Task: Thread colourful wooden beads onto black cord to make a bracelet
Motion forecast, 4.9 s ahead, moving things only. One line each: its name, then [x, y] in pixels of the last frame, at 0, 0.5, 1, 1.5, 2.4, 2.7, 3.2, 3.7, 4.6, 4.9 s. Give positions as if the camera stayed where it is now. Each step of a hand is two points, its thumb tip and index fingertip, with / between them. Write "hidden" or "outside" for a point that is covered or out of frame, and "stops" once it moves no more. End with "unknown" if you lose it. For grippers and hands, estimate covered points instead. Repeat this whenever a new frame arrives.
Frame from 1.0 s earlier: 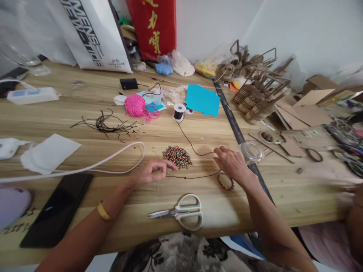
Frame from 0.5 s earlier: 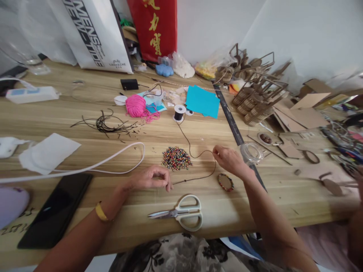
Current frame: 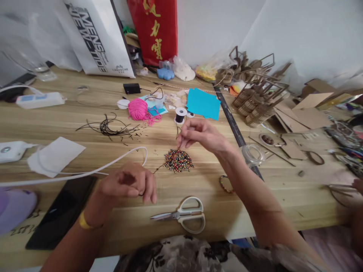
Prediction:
black cord: [170, 156] [150, 151] [159, 159] stops
small wooden bead: hidden hidden hidden hidden hidden hidden hidden [193, 165] [186, 178] [186, 178]
left hand: [137, 196]/[134, 200] [160, 223]/[155, 228] [183, 194]/[178, 199] [185, 184]/[183, 182] [185, 182]/[182, 183] [185, 184]/[182, 185] [181, 185]/[182, 189] [183, 179]/[184, 182] [186, 177]/[182, 178] [186, 178]/[181, 179]
right hand: [180, 134]/[183, 136] [153, 160]/[152, 162] [179, 158]/[176, 156] [185, 182]/[182, 178] [187, 181]/[185, 183] [200, 163]/[198, 163] [200, 167]/[199, 167] [195, 168]/[196, 167] [187, 179]/[187, 178] [187, 180]/[187, 180]

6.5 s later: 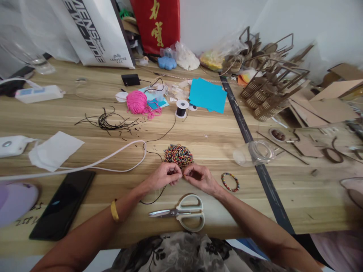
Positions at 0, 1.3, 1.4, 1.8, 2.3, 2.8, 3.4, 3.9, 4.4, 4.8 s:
black cord: [157, 154] [157, 154] [157, 154] [157, 154] [156, 154] [153, 154] [157, 154] [155, 153] [143, 144] [139, 138]
left hand: [184, 177]/[180, 178] [185, 177]/[181, 178] [185, 177]/[181, 178] [184, 177]/[180, 177] [184, 177]/[180, 178] [163, 172]/[162, 177] [143, 171]/[143, 175] [146, 168]/[144, 166] [150, 153]/[150, 153] [150, 151]/[149, 152]

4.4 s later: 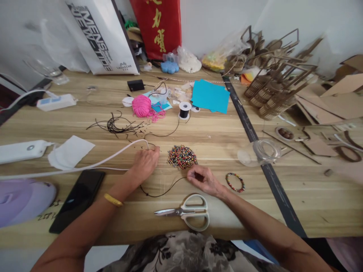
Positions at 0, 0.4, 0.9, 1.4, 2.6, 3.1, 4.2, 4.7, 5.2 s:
black cord: [149, 145] [144, 140] [149, 153] [147, 157] stops
left hand: [155, 154]/[155, 154] [154, 152]/[154, 153] [185, 180]/[185, 180] [185, 179]/[183, 181] stops

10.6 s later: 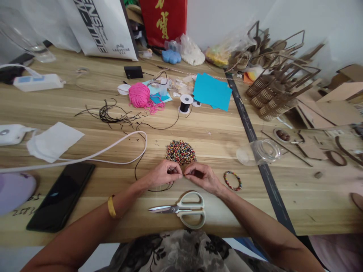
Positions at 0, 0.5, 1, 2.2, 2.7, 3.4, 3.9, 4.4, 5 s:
left hand: [182, 177]/[180, 179] [182, 178]/[180, 179] [183, 179]/[181, 179] [184, 177]/[182, 178] [184, 177]/[181, 179] [184, 175]/[181, 177] [183, 172]/[176, 173] [186, 183]/[180, 182] [171, 177]/[168, 178]
right hand: [186, 177]/[185, 176] [186, 177]/[185, 177] [185, 179]/[184, 179] [186, 177]/[186, 178] [185, 178]/[185, 178] [186, 176]/[186, 178] [189, 182]/[188, 184] [188, 185]/[187, 187] [194, 167]/[191, 166]

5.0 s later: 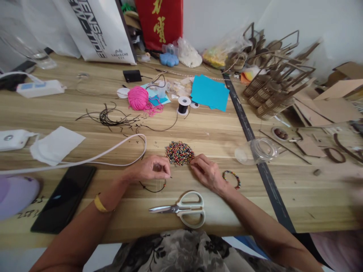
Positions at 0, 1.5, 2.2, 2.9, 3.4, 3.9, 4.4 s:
small wooden bead: [191, 163] [183, 171] stops
left hand: [170, 178]/[168, 179] [180, 172]/[180, 174] stops
right hand: [193, 167]/[190, 166] [186, 173]/[184, 172] stops

